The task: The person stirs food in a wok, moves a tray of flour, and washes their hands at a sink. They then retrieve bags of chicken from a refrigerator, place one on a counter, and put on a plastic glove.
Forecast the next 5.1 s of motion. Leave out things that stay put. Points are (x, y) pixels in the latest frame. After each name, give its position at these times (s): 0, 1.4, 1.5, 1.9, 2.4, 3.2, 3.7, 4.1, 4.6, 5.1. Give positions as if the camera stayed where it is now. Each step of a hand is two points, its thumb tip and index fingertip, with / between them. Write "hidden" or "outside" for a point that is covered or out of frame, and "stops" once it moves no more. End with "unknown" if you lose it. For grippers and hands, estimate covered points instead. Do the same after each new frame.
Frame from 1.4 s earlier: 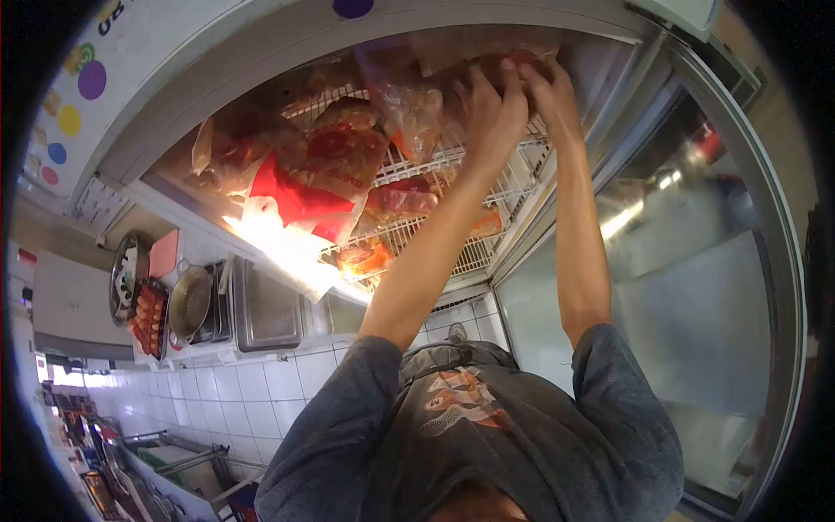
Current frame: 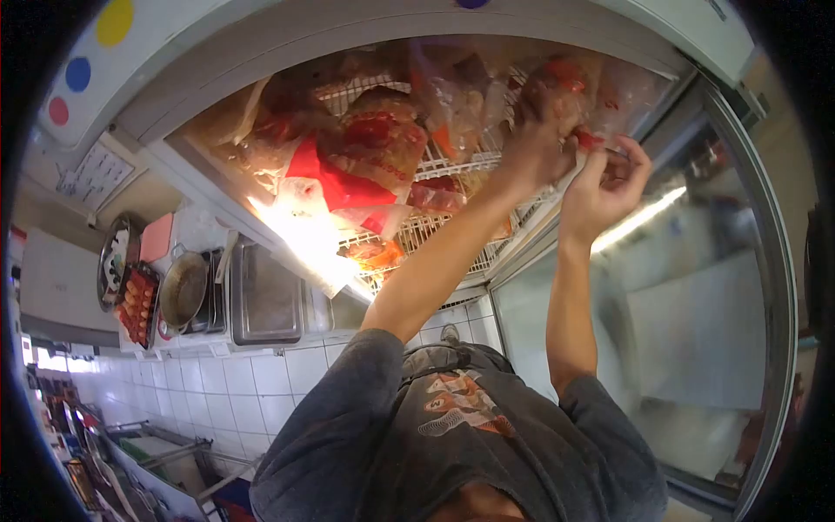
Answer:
red-printed chicken bag with red top band: (369, 159) (369, 159) (369, 159) (395, 102) (352, 69) (269, 294) (267, 300) (266, 293) (267, 296) (275, 302)
clear bag of chicken with orange corner: (454, 111) (530, 116) (525, 123) (545, 145) (512, 131) (493, 91) hidden hidden hidden hidden
clear bag of pale chicken pieces: hidden hidden hidden hidden hidden (434, 67) (422, 64) (435, 101) (449, 106) (412, 77)
left hand: (576, 150)/(542, 92) (390, 240)/(347, 223) (407, 233)/(372, 203) (440, 138)/(402, 119) (345, 107)/(335, 90) (215, 284)/(201, 277) (214, 292)/(200, 282) (226, 279)/(211, 268) (221, 291)/(217, 276) (226, 289)/(219, 283)
right hand: (593, 137)/(605, 123) (572, 67)/(567, 54) (568, 68)/(559, 57) (601, 105)/(583, 89) (564, 93)/(544, 82) (274, 162)/(275, 140) (447, 56)/(449, 45) (444, 144)/(432, 131) (499, 109)/(472, 70) (427, 69)/(416, 56)

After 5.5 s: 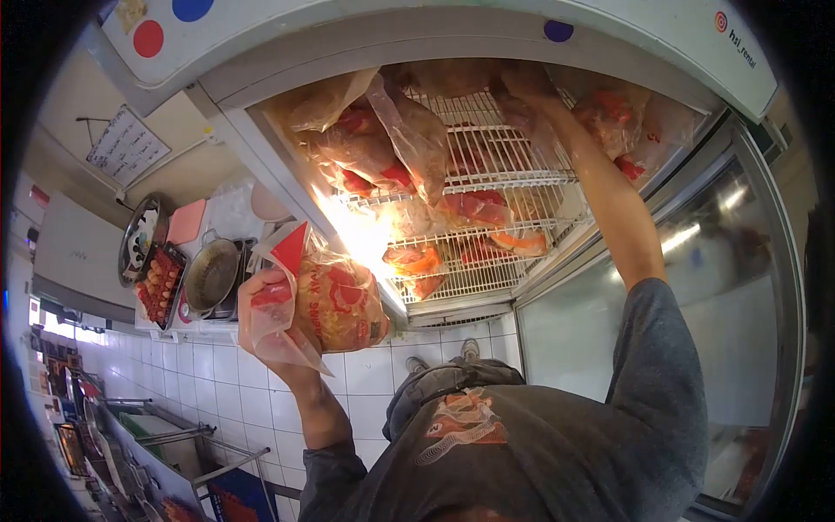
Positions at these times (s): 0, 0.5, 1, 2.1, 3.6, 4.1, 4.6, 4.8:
red-printed chicken bag with red top band: (324, 300) (324, 305) (354, 299) (340, 315) (386, 291) (390, 293) (377, 293) (390, 293)
clear bag of chicken with orange corner: (524, 115) (553, 127) (551, 109) (557, 90) (610, 282) (579, 231) (547, 207) (523, 215)
clear bag of pale chicken pieces: (451, 77) (451, 77) (479, 144) (463, 138) stops
left hand: (285, 282)/(279, 275) (290, 282)/(277, 276) (312, 278)/(308, 269) (331, 300)/(307, 283) (367, 272)/(354, 254) (365, 266)/(357, 255) (354, 269)/(345, 262) (370, 264)/(359, 256)
right hand: (490, 56)/(493, 45) (521, 35)/(521, 33) (421, 111)/(414, 107) (580, 56)/(568, 60) (663, 300)/(652, 274) (624, 256)/(611, 225) (576, 179)/(579, 168) (529, 185)/(529, 174)

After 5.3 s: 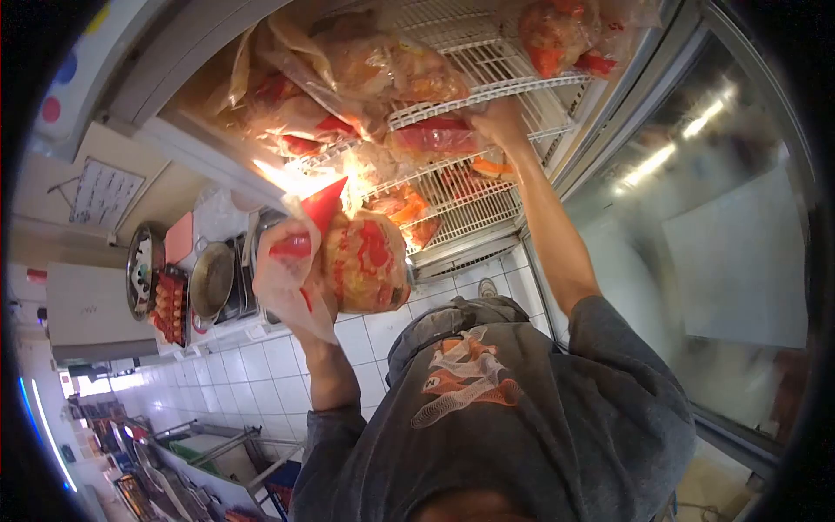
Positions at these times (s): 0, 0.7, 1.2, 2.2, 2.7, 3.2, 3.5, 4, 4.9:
red-printed chicken bag with red top band: (346, 261) (413, 183) (483, 216) (363, 417) (278, 470) (240, 470) (212, 465) (172, 469) (203, 508)
left hand: (314, 233)/(309, 232) (376, 143)/(364, 111) (475, 188)/(473, 193) (337, 460)/(342, 458) (257, 503)/(259, 498) (210, 490)/(213, 487) (189, 481)/(192, 477) (154, 482)/(155, 481) (183, 507)/(182, 506)
right hand: (462, 112)/(478, 87) (541, 198)/(525, 111) (516, 249)/(504, 208) (508, 366)/(512, 362) (355, 391)/(367, 384) (262, 361)/(273, 356) (230, 373)/(240, 368) (191, 391)/(197, 389) (156, 405)/(158, 404)

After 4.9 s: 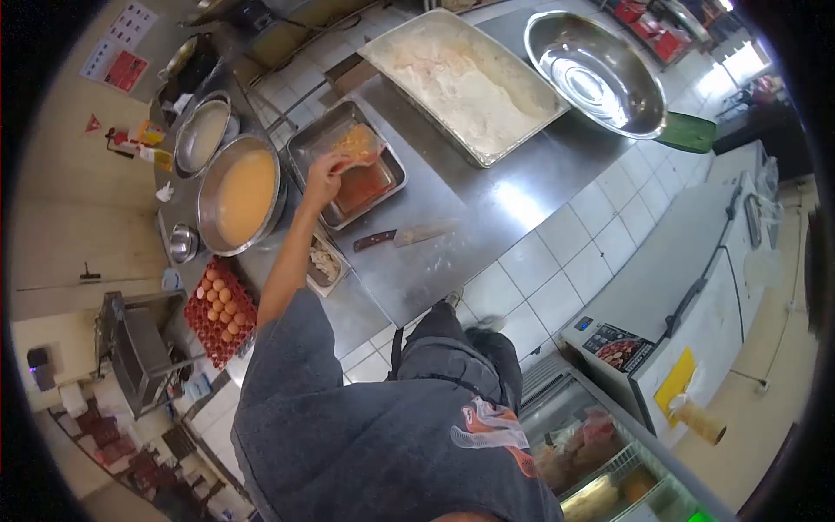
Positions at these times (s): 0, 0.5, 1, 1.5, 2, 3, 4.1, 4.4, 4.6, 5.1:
red-printed chicken bag with red top band: (356, 147) (355, 173) (348, 177) stops
left hand: (338, 167)/(347, 158) (428, 180)/(417, 171) (749, 207)/(732, 175) (729, 165)/(721, 176) (671, 214)/(662, 225) (714, 120)/(711, 126) outside outside outside outside
right hand: (519, 410)/(512, 411) (613, 338)/(608, 339) (782, 261)/(773, 229) (756, 212)/(759, 205) (745, 189)/(741, 188) (725, 95)/(722, 102) outside outside outside outside

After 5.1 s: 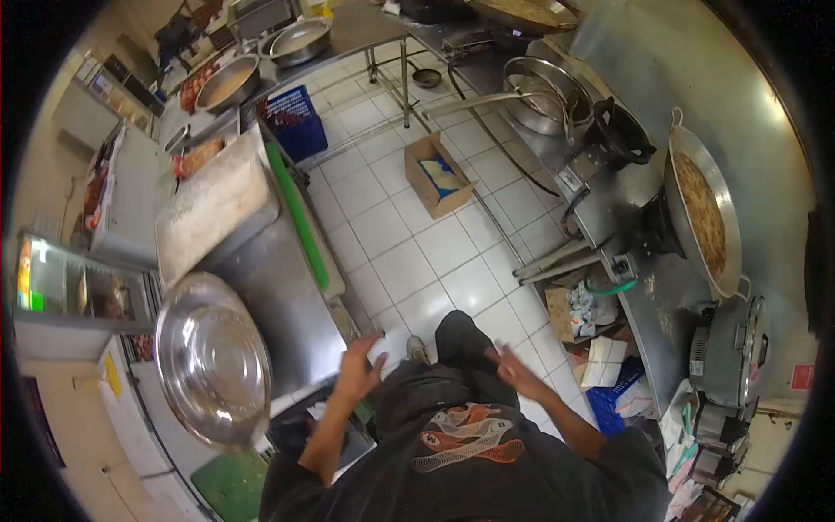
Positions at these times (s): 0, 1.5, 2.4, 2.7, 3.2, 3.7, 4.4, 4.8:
long metal tongs: (566, 111) (551, 72) outside outside outside outside outside outside
left hand: (385, 359)/(382, 336) (362, 116)/(362, 115) (357, 84)/(357, 88) (349, 95)/(348, 100) (352, 89)/(352, 94) (342, 99)/(341, 104) (340, 94)/(338, 100) (345, 97)/(345, 103)
right hand: (502, 373)/(497, 353) (561, 85)/(565, 98) outside outside outside outside outside outside

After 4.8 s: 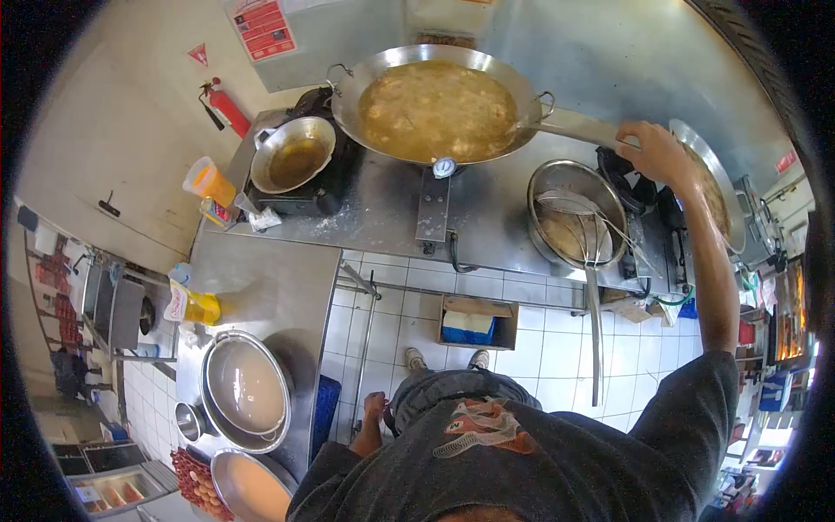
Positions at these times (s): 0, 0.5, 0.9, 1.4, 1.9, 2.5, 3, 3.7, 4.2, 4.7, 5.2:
long metal tongs: (569, 133) (512, 143) (477, 108) (511, 103) (603, 158) (770, 250) (758, 257) (728, 208) (729, 197) (764, 231) (759, 255)
left hand: (383, 392)/(383, 392) (384, 385)/(385, 386) (380, 395)/(382, 401) (384, 383)/(381, 384) (423, 385)/(419, 384) (502, 410)/(498, 405) (524, 402)/(520, 400) (557, 410)/(552, 410) (558, 414)/(552, 414) (552, 415)/(547, 414) (556, 409)/(554, 408)
right hand: (621, 148)/(623, 138) (541, 157)/(545, 157) (494, 117)/(499, 118) (532, 127)/(532, 126) (607, 181)/(620, 169) (771, 272)/(774, 273) (774, 264)/(777, 266) (737, 219)/(736, 220) (737, 214)/(737, 212) (776, 249)/(778, 245) (773, 270)/(774, 269)

